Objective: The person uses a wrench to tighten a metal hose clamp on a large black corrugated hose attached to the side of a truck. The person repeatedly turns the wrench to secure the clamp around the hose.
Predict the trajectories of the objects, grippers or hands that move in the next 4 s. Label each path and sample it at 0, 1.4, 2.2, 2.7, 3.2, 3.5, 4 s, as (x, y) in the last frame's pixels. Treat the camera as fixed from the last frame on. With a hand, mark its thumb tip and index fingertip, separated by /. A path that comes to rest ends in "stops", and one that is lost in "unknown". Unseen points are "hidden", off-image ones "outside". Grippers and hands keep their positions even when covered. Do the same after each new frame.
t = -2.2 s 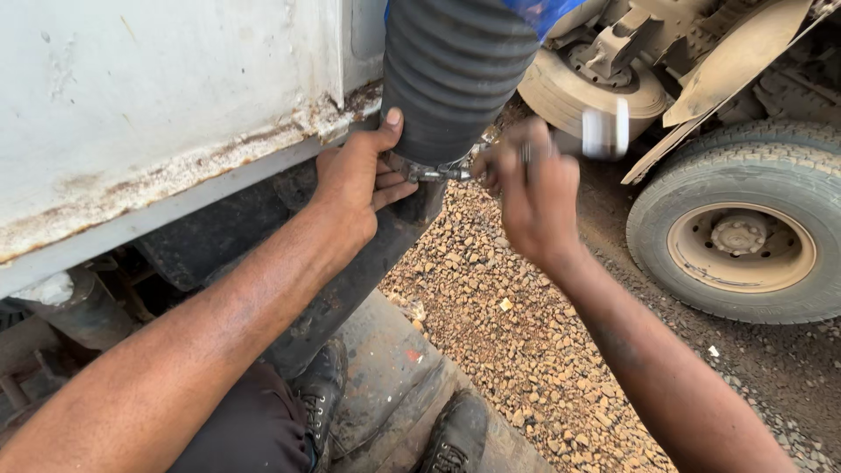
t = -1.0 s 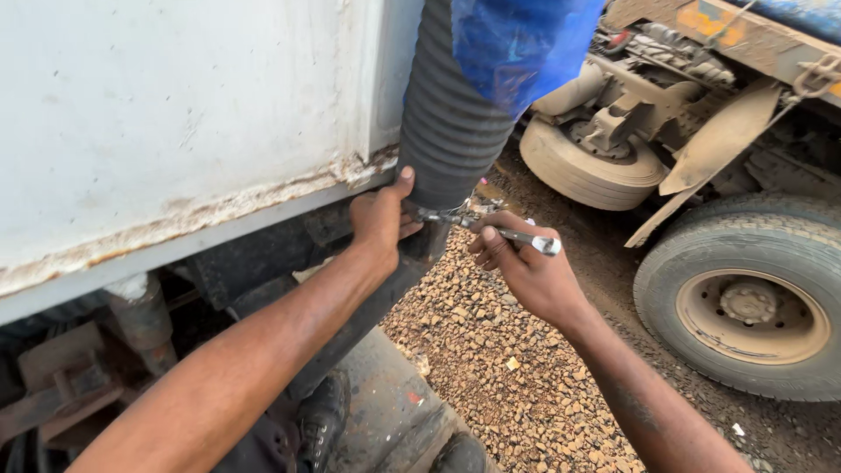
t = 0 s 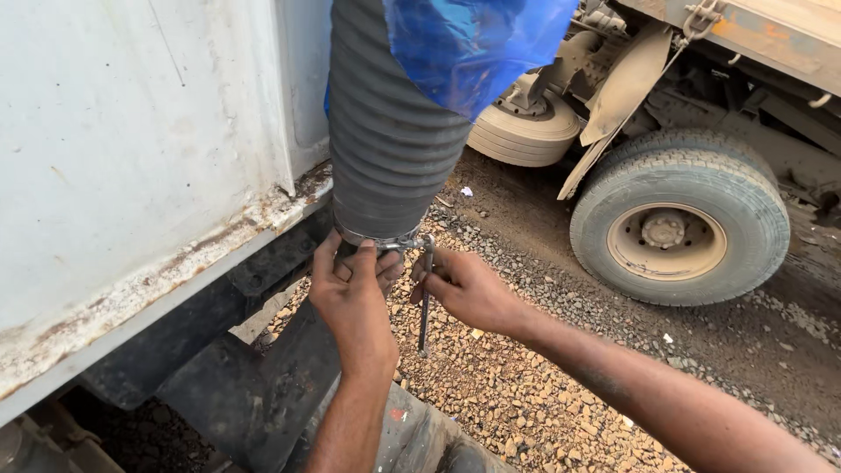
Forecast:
silver offset ring wrench: (426, 297) (422, 292) (440, 320) stops
left hand: (369, 247)/(354, 227) (376, 244)/(357, 228) outside unknown
right hand: (426, 278)/(420, 285) (428, 238)/(417, 267) (417, 246)/(419, 268) (423, 252)/(405, 261) (419, 243)/(402, 252) (419, 241)/(401, 250) (424, 247)/(404, 264)

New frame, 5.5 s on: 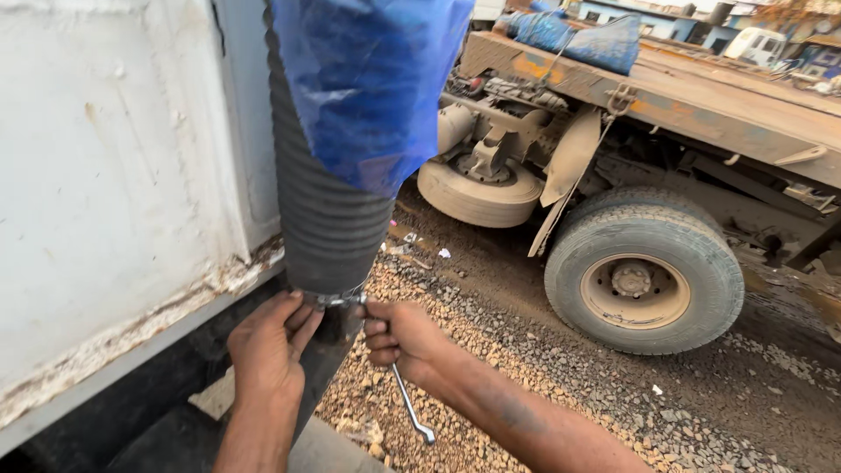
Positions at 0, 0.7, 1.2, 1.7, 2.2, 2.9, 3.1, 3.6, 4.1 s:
silver offset ring wrench: (396, 372) (375, 320) (368, 324) (403, 369) (374, 323) (387, 368) (395, 369) (417, 348) (390, 320)
left hand: (294, 298)/(293, 294) (302, 293)/(306, 290) (301, 293)/(309, 290) (288, 290)/(304, 293) (293, 291)/(307, 293) (286, 290)/(298, 292) (286, 290)/(297, 292) (319, 273)/(321, 279) (330, 270)/(338, 280)
right hand: (371, 304)/(363, 317) (376, 303)/(369, 322) (370, 303)/(362, 318) (381, 301)/(373, 319) (376, 301)/(367, 318) (372, 300)/(367, 321) (378, 299)/(365, 317) (399, 287)/(388, 303) (387, 281)/(387, 303)

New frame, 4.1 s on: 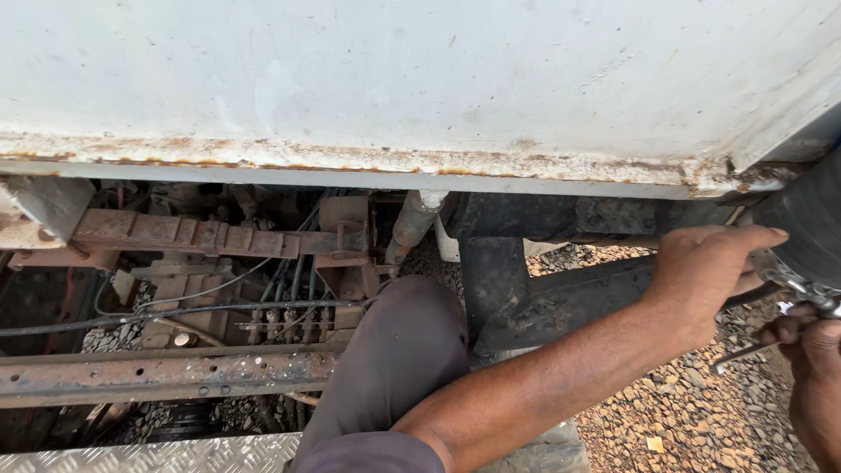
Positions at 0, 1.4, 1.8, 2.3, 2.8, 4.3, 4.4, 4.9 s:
silver offset ring wrench: (770, 342) hidden (752, 351) (727, 343) outside (791, 419) (772, 416) (734, 381)
left hand: (777, 240)/(771, 256) (781, 224)/(779, 242) (726, 232)/(730, 242) (703, 230)/(710, 237) (701, 228)/(704, 235) (698, 232)/(707, 241) stops
right hand: (825, 304)/(785, 323) (816, 330)/(801, 350) (794, 314)/(757, 326) (738, 349)/(687, 337) outside (768, 362)/(779, 353) (752, 371)/(769, 353) (737, 374)/(745, 356)

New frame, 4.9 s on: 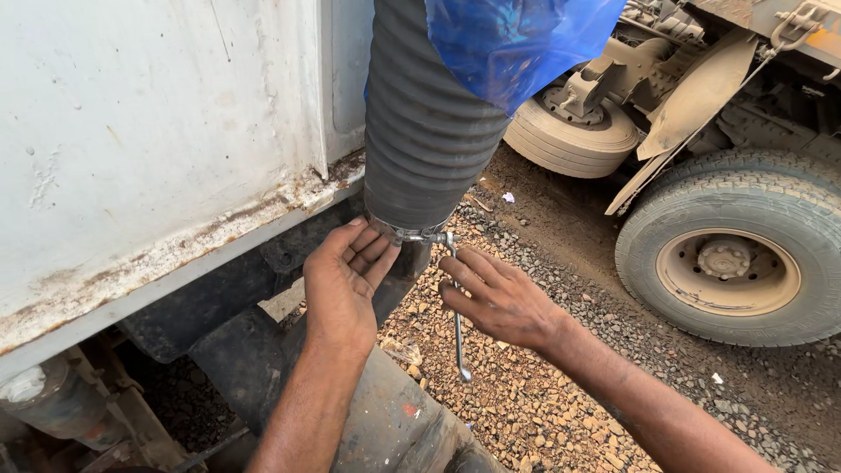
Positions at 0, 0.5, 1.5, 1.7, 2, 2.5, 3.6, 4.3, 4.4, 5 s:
silver offset ring wrench: (457, 309) (465, 301) (514, 195) (513, 276) (470, 323) (502, 279) (470, 319) (515, 198) (523, 232) (468, 323)
right hand: (456, 302)/(451, 287) (475, 299)/(448, 278) (482, 209)/(475, 235) (472, 263)/(468, 262) (451, 310)/(455, 295) (462, 248)/(457, 254) (452, 307)/(450, 284) (486, 207)/(477, 231) (489, 229)/(477, 242) (443, 310)/(450, 292)

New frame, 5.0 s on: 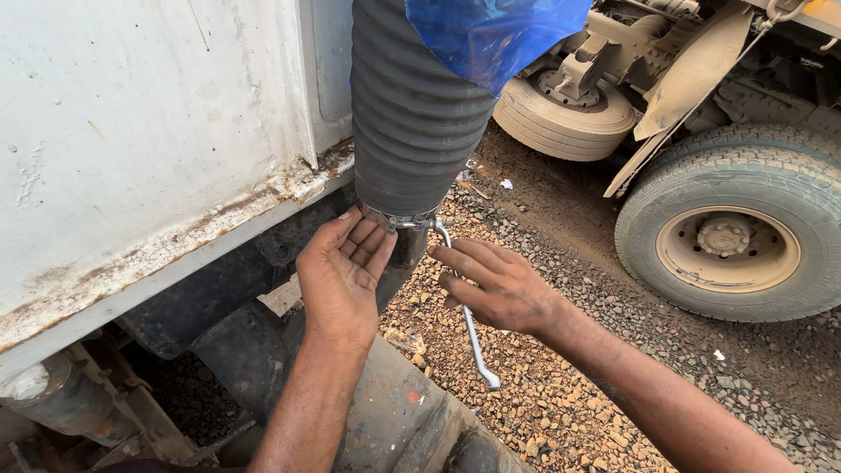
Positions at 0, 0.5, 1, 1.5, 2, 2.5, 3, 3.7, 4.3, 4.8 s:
silver offset ring wrench: (467, 306) (496, 185) (467, 305) (485, 156) (485, 289) (499, 213) (514, 249) (486, 153) (468, 307) (485, 159)
right hand: (441, 295)/(447, 277) (471, 194)/(464, 216) (446, 298)/(452, 280) (460, 176)/(454, 202) (457, 274)/(461, 268) (464, 206)/(458, 223) (480, 233)/(473, 244) (465, 177)/(455, 202) (445, 291)/(451, 279) (459, 178)/(454, 204)

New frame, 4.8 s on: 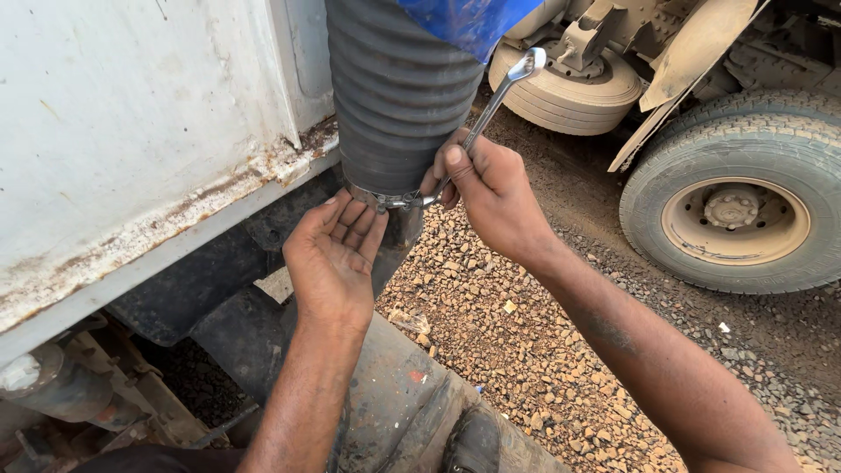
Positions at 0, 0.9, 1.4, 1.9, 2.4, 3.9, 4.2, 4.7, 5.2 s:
silver offset ring wrench: (477, 131) (505, 193) (453, 277) (446, 277) (486, 139) (513, 192) (463, 282) (496, 202) (503, 204)
right hand: (450, 152)/(446, 180) (472, 190)/(464, 203) (442, 277)/(444, 262) (438, 280)/(437, 263) (458, 153)/(457, 179) (482, 185)/(469, 203) (436, 279)/(444, 259) (459, 185)/(448, 204) (473, 197)/(462, 213)

